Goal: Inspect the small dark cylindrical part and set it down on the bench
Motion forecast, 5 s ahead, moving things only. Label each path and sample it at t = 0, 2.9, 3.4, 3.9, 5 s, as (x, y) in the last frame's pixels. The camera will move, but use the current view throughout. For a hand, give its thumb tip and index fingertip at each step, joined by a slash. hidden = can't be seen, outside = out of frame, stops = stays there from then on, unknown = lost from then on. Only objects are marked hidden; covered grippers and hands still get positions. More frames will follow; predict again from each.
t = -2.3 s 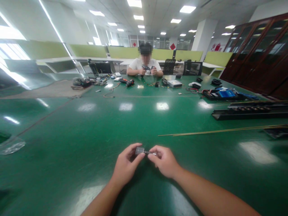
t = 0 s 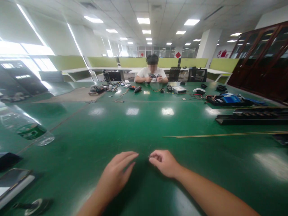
small dark cylindrical metal part with shaft: (36, 207) hidden hidden (79, 160) (131, 154)
right hand: (150, 159)/(149, 160) (149, 167)/(149, 166) (149, 167)/(149, 166) (151, 160)/(152, 158) (145, 157)/(146, 149)

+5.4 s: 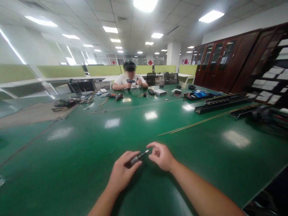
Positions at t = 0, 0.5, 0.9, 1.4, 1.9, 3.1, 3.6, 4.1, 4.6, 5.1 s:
small dark cylindrical metal part with shaft: (136, 158) (138, 158) (139, 157) (140, 156) (139, 158) stops
right hand: (149, 158)/(147, 149) (149, 158)/(146, 149) (149, 158)/(146, 150) (147, 161)/(144, 152) (147, 166)/(142, 155) (148, 165)/(145, 158) (148, 162)/(146, 161) stops

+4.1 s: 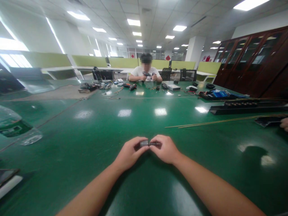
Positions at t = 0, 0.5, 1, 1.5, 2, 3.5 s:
small dark cylindrical metal part with shaft: (144, 143) (144, 143) (144, 143) (143, 142) (142, 141) (131, 131)
left hand: (147, 147)/(148, 141) (147, 146)/(147, 141) (147, 145)/(146, 140) (146, 144)/(146, 139) (145, 144)/(145, 138) (137, 133)/(130, 126)
right hand: (151, 146)/(150, 146) (150, 146)/(150, 146) (151, 146)/(150, 145) (152, 145)/(152, 144) (153, 144)/(154, 144) (148, 146)/(157, 154)

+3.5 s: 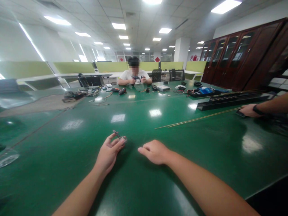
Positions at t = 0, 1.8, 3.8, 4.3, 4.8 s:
small dark cylindrical metal part with shaft: (119, 137) outside outside (68, 177) (92, 152)
left hand: (126, 140)/(119, 133) (127, 166)/(130, 154) unknown
right hand: (138, 150)/(148, 158) (135, 159)/(141, 159) (132, 169)/(136, 163) (132, 169)/(136, 163) (134, 166)/(138, 161)

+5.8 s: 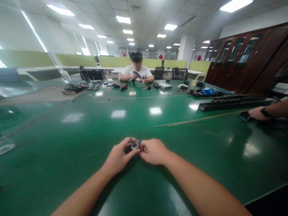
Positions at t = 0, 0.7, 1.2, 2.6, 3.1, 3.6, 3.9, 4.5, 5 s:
left hand: (138, 150)/(138, 143) (134, 146)/(133, 139) (137, 148)/(136, 141) (137, 151)/(136, 146) (136, 151)/(135, 145) (136, 150)/(135, 145) (135, 150)/(134, 144) stops
right hand: (141, 153)/(142, 152) (140, 155)/(141, 152) (141, 149)/(140, 139) (140, 150)/(139, 148) (140, 150)/(139, 148) (140, 150)/(140, 148) (140, 149)/(140, 148) (142, 148)/(142, 147) (142, 147)/(142, 146)

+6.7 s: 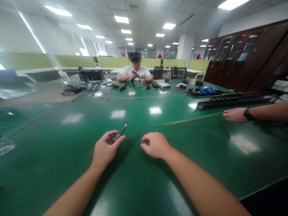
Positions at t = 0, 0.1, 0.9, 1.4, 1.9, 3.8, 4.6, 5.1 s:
small dark cylindrical metal part with shaft: (119, 135) (116, 132) hidden hidden outside outside (67, 166) (87, 148)
right hand: (142, 145)/(142, 144) (142, 145)/(142, 143) (141, 146)/(141, 145) (141, 147)/(141, 145) (140, 146)/(141, 145) (136, 157)/(138, 152) stops

